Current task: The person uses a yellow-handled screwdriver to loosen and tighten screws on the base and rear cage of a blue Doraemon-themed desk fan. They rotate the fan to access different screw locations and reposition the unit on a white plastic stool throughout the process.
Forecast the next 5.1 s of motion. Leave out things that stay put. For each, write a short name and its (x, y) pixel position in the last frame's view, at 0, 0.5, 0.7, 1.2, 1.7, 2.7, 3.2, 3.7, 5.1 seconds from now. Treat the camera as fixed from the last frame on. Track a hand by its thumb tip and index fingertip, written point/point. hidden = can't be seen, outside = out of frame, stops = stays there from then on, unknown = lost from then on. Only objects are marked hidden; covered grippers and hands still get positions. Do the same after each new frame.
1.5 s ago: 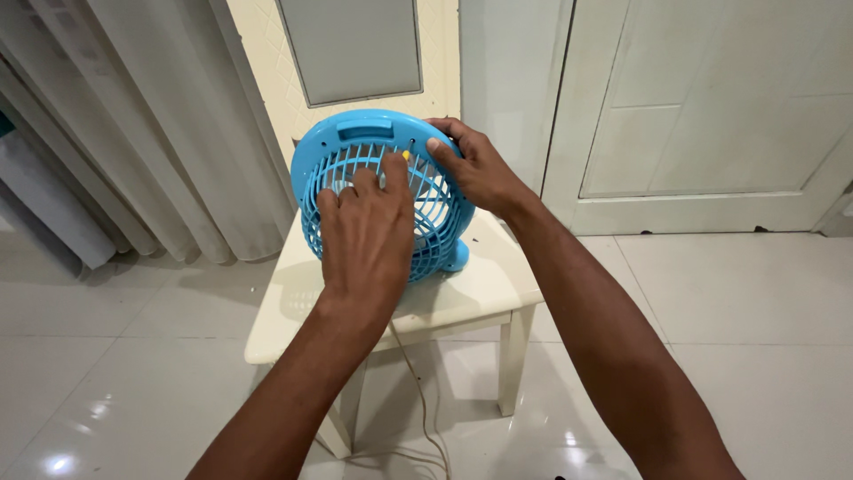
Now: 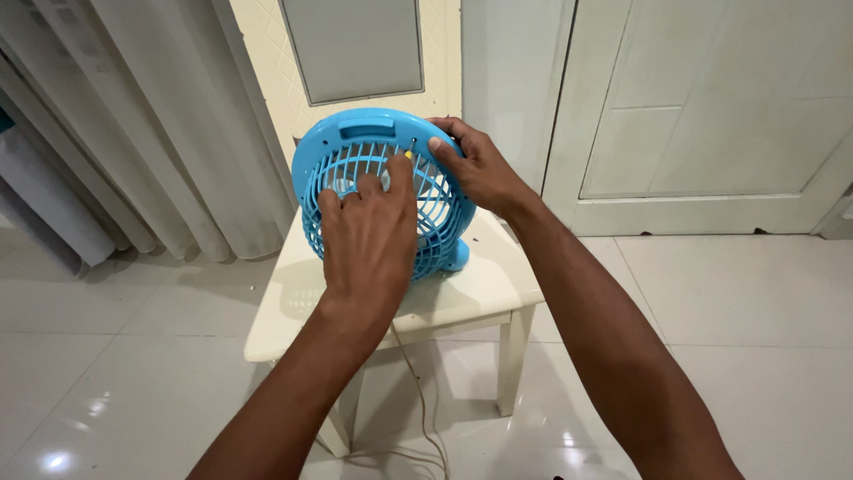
blue desk fan: (391, 196) (389, 195) (389, 195) (388, 195) (389, 194) (388, 196) (389, 196) (389, 196) (370, 196)
yellow-handled screwdriver: (407, 157) (402, 158) (400, 161) (401, 159) (400, 159) (402, 160) (405, 159) (404, 161) (250, 205)
left hand: (396, 204)/(393, 165) (407, 180)/(384, 184) (407, 184)/(382, 167) (401, 181)/(375, 191) (403, 176)/(378, 184) (386, 191)/(383, 175) (387, 204)/(390, 176) (390, 196)/(384, 172) (300, 210)/(304, 215)
right hand: (430, 141)/(422, 129) (429, 140)/(421, 129) (428, 141)/(421, 127) (428, 142)/(420, 129) (429, 141)/(423, 129) (429, 142)/(422, 129) (429, 141)/(424, 129) (429, 141)/(423, 129) (422, 125)/(421, 119)

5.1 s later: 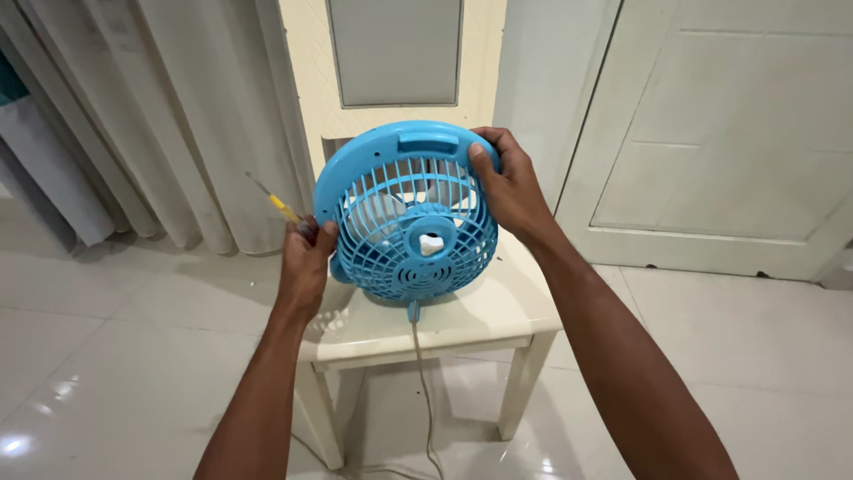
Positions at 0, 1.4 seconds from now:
blue desk fan: (409, 213) (441, 265)
yellow-handled screwdriver: (284, 209) (426, 275)
left hand: (335, 220)/(337, 224) (457, 289)/(416, 257)
right hand: (474, 147)/(470, 140) (523, 227)/(504, 219)

